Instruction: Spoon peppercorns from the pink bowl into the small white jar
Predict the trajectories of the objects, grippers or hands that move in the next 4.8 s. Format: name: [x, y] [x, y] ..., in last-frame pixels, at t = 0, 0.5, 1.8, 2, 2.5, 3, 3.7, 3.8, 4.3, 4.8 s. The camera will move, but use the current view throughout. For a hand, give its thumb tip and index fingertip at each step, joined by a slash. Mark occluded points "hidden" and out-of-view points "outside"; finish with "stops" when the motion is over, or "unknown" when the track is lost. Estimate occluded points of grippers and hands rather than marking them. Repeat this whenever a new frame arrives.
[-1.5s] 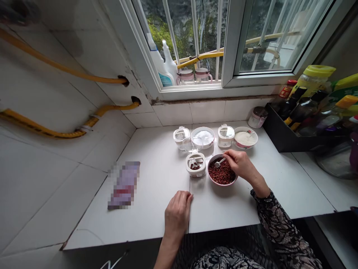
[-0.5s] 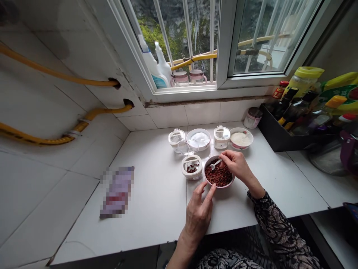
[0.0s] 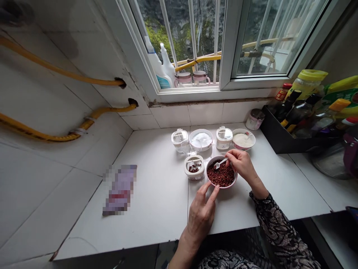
small white plastic spoon: [220, 163] [217, 164] [215, 164] [210, 158] [218, 162] [217, 165] [217, 166] [217, 165] [218, 163] [209, 159]
right hand: [225, 153]/[225, 160] [222, 155]/[222, 162] [222, 151]/[223, 157] [216, 152]/[214, 156] [224, 155]/[222, 160] [222, 155]/[221, 161] [222, 156]/[220, 162] [222, 156]/[220, 162] [224, 153]/[223, 158] [218, 152]/[216, 156]

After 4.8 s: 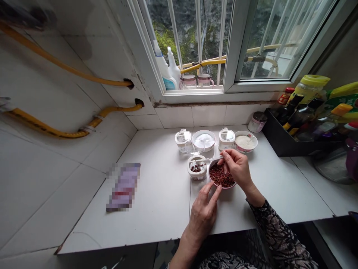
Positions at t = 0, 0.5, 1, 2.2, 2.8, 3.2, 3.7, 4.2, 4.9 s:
small white plastic spoon: [213, 160] [221, 163] [220, 164] [218, 168] [205, 162] [221, 162] [220, 164] stops
right hand: [221, 153]/[219, 157] [225, 155]/[224, 162] [226, 154]/[225, 160] [222, 158]/[223, 163] [214, 160]/[211, 162] [226, 155]/[224, 161] [225, 156]/[224, 161] [223, 157]/[222, 164] [225, 153]/[225, 159]

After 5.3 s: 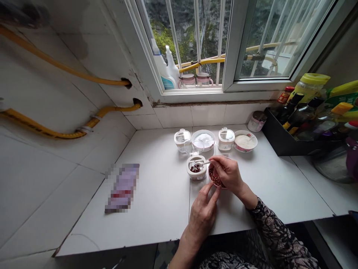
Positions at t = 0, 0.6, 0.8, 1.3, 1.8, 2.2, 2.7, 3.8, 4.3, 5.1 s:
small white plastic spoon: [204, 164] [217, 165] [217, 165] [218, 166] [202, 165] [220, 166] [219, 165] [219, 165] [206, 160] [220, 165]
right hand: [213, 159]/[209, 161] [222, 158]/[219, 164] [222, 157]/[221, 164] [224, 154]/[225, 160] [211, 165]/[205, 166] [224, 157]/[221, 163] [224, 154]/[224, 161] [225, 154]/[226, 159] [215, 156]/[213, 158] [224, 156]/[224, 162]

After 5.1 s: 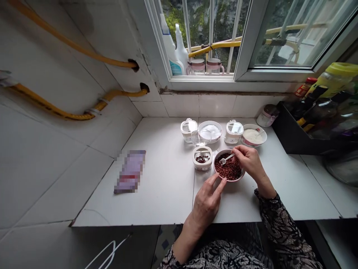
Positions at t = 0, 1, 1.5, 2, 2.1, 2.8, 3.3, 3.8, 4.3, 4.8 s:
small white plastic spoon: [227, 158] [209, 157] [223, 157] [226, 157] [226, 158] [213, 155] [224, 160] [229, 158] [227, 160] [223, 156]
right hand: [231, 149]/[231, 155] [219, 156]/[214, 157] [230, 150]/[227, 155] [233, 146]/[232, 153] [233, 146]/[233, 152] [225, 155]/[219, 157] [229, 150]/[228, 157] [234, 148]/[233, 154] [233, 148]/[232, 154] [232, 145]/[230, 151]

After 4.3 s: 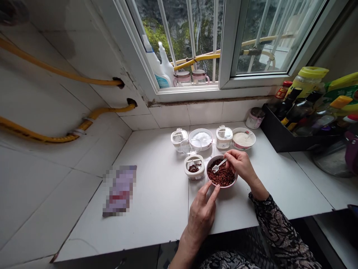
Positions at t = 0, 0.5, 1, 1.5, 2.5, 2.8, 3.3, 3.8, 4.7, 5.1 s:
small white plastic spoon: [219, 165] [215, 163] [206, 162] [216, 166] [216, 164] [204, 162] [219, 161] [218, 166] [212, 159] [209, 161]
right hand: [224, 153]/[224, 159] [221, 151]/[221, 156] [216, 160]/[211, 161] [221, 157]/[219, 162] [224, 154]/[224, 157] [214, 158]/[210, 159] [225, 155]/[222, 158] [224, 155]/[223, 160] [220, 152]/[219, 156] [220, 158]/[215, 159]

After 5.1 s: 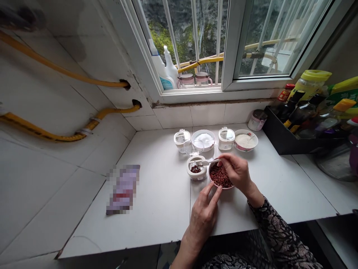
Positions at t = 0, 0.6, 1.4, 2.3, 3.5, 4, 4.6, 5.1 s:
small white plastic spoon: [211, 162] [219, 169] [221, 166] [202, 164] [221, 164] [206, 162] [224, 159] [221, 169]
right hand: [222, 159]/[217, 160] [223, 160]/[222, 166] [226, 156]/[226, 160] [212, 165]/[206, 165] [227, 154]/[226, 159] [214, 160]/[210, 162] [231, 153]/[230, 156] [226, 162]/[225, 167]

